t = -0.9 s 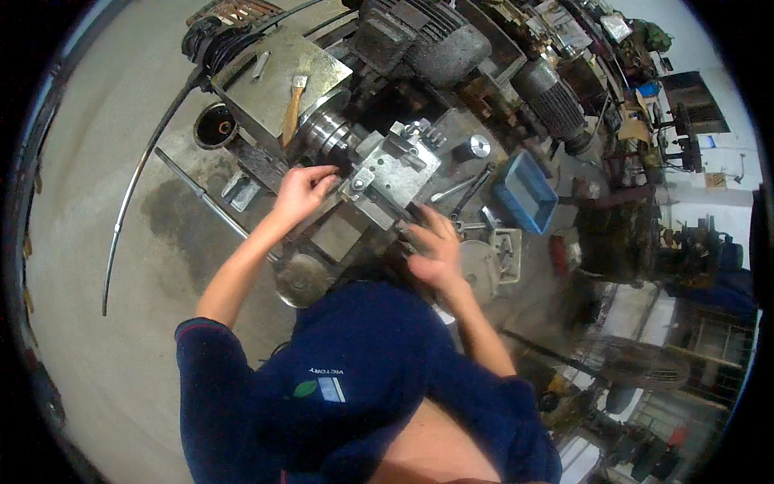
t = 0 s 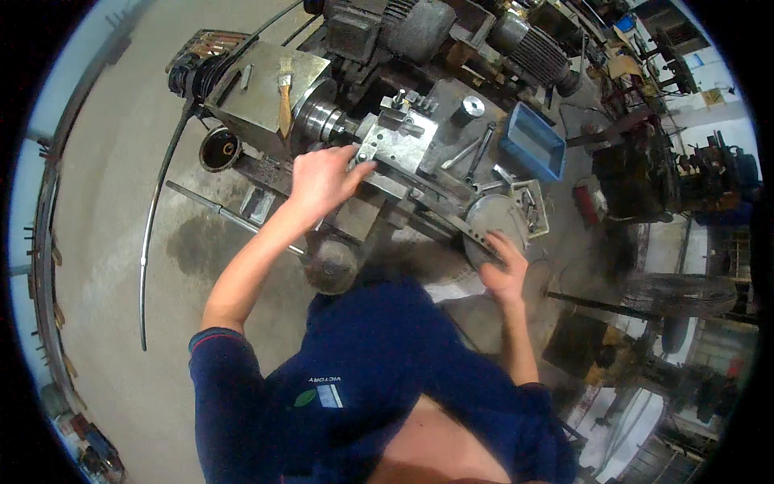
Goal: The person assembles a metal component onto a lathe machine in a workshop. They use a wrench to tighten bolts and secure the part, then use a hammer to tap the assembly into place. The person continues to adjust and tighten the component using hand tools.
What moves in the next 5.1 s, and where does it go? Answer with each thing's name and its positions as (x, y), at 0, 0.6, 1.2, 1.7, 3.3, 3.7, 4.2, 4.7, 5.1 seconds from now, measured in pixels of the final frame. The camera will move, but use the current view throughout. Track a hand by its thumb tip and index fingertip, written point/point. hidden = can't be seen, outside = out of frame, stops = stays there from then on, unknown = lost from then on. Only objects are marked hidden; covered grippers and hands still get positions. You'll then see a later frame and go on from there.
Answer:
long steel lever with round disc hub: (248, 227) (248, 227) (248, 227) (261, 224) (299, 198) (300, 195) (301, 194) (272, 214) (264, 217)
steel lever with large disc and perforated link: (493, 225) (493, 225) (493, 225) (492, 227) (520, 228) (518, 228) (519, 225) (510, 233) (503, 233)
left hand: (366, 168)/(346, 162) (358, 167)/(342, 159) (343, 160)/(339, 151) (205, 201)/(200, 195) (196, 159)/(201, 148) (193, 156)/(198, 145) (193, 156)/(198, 146) (203, 165)/(208, 159) (204, 168)/(209, 164)
right hand: (486, 266)/(491, 238) (495, 296)/(499, 273) (516, 296)/(525, 273) (516, 361)/(529, 353) (467, 391)/(484, 381) (459, 392)/(476, 384) (452, 393)/(471, 385) (443, 384)/(453, 384) (441, 377)/(450, 377)

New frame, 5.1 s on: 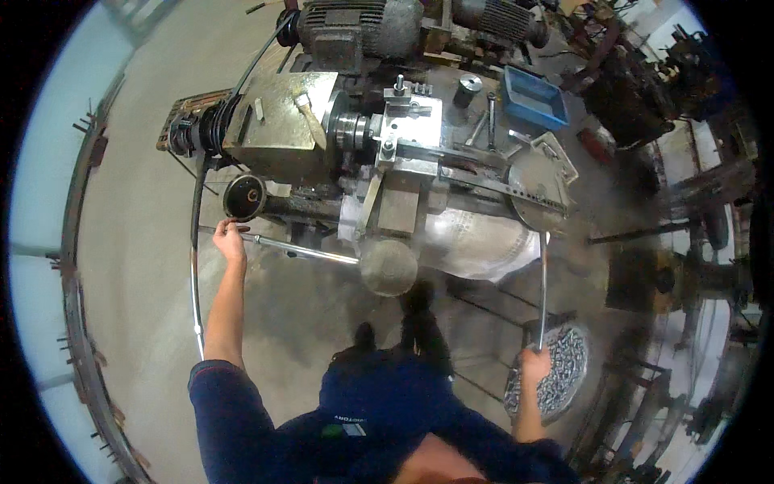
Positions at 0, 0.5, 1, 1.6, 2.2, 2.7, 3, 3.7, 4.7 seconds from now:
long steel lever with round disc hub: (308, 252) (291, 285) (298, 289) (309, 216) stops
steel lever with large disc and perforated link: (538, 191) (532, 215) (537, 225) (536, 186) stops
steel tool slide block: (411, 125) (394, 153) (404, 159) (422, 129) stops
left hand: (232, 222)/(236, 217) (233, 242)/(224, 235) (236, 243)/(233, 237) (315, 216)/(310, 206) (376, 164)/(378, 143) (376, 171)/(384, 150) (378, 170)/(385, 150) (383, 165)/(385, 151) (382, 173)/(386, 155)
right hand: (530, 349)/(537, 347) (531, 312)/(533, 304) (564, 302)/(567, 300) (567, 199)/(556, 172) (459, 192)/(438, 169) (457, 191)/(435, 166) (463, 193)/(440, 167) (466, 187)/(445, 167) (450, 192)/(429, 164)

